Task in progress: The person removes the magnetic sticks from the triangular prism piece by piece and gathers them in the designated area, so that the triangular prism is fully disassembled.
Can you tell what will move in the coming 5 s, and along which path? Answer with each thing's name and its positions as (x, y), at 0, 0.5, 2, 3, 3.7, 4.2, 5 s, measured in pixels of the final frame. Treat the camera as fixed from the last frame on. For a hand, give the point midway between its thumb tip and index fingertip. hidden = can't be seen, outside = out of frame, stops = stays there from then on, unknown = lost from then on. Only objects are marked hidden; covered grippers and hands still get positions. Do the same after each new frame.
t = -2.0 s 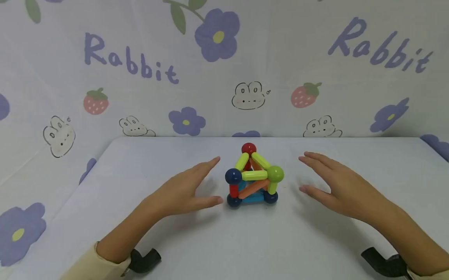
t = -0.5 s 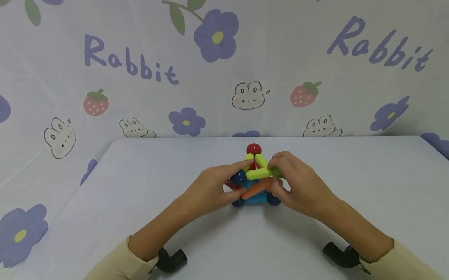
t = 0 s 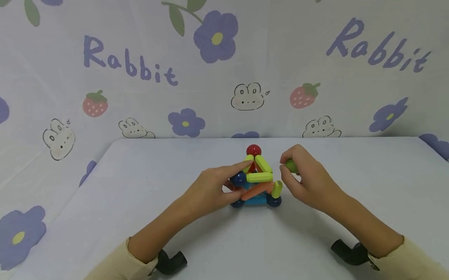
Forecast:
green magnetic ball: (292, 166) (286, 145) (266, 145) stops
short lime magnetic stick: (259, 177) (259, 177) (259, 177) (259, 177) (259, 177) (257, 176) (294, 149)
right hand: (280, 164) (277, 150) (262, 148) (271, 152) (253, 180) (253, 181) (287, 153)

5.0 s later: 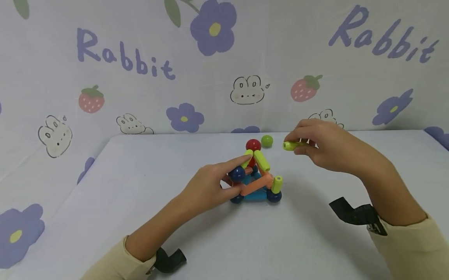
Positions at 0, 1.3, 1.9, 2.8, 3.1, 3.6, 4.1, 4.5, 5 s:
short lime magnetic stick: (295, 145) (291, 161) stops
short lime magnetic stick: (262, 161) (262, 161) (262, 161) (262, 161) (261, 160) (262, 160) (266, 157) (286, 152) (293, 163)
right hand: (288, 149) (288, 159) (287, 159) (270, 152) (261, 163) (263, 166) (267, 162) (284, 155) (292, 164)

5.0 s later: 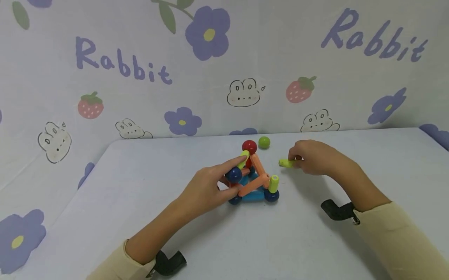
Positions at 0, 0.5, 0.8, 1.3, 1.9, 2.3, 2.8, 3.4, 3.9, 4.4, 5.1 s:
short lime magnetic stick: (274, 184) (274, 184) (274, 184) (274, 184) (276, 182) (281, 188) (282, 189) (286, 182) (288, 174) (287, 172) hidden
right hand: (289, 164) (286, 168) (287, 167) (287, 163) (276, 179) (278, 188) (279, 191) (285, 179) (290, 171) (288, 169) (259, 156)

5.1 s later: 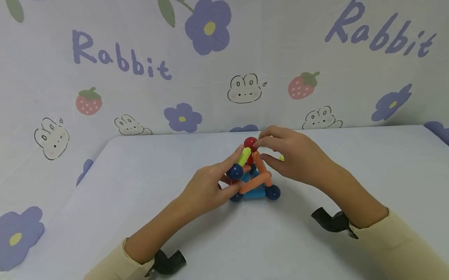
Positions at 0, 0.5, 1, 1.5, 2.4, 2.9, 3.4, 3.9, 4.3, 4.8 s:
short lime magnetic stick: (244, 156) (249, 152) (255, 148) (260, 144) (287, 148) (288, 168) (286, 178) (291, 175) (295, 174) (288, 173)
right hand: (260, 154) (242, 165) (245, 163) (256, 147) (278, 150) (282, 169) (284, 176) (291, 173) (297, 172) (289, 172)

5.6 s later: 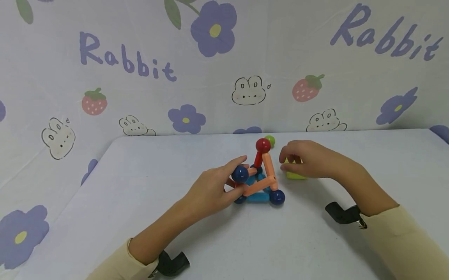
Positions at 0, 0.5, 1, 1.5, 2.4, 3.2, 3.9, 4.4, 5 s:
long orange magnetic stick: (259, 186) (259, 194) (259, 198) (304, 173) (330, 159) stops
long orange magnetic stick: (270, 170) (270, 170) (270, 170) (270, 170) (270, 170) (270, 170) (270, 173) (270, 176) (295, 195)
right hand: (279, 166) (255, 195) (263, 197) (300, 172) (323, 158) (320, 158) (266, 157) (265, 155) (288, 194)

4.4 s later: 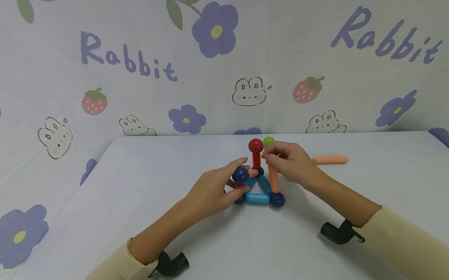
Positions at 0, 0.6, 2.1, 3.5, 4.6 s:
long orange magnetic stick: (274, 176) (298, 195) (308, 188) (322, 165) hidden
right hand: (265, 156) (288, 195) (296, 187) (318, 167) (263, 157)

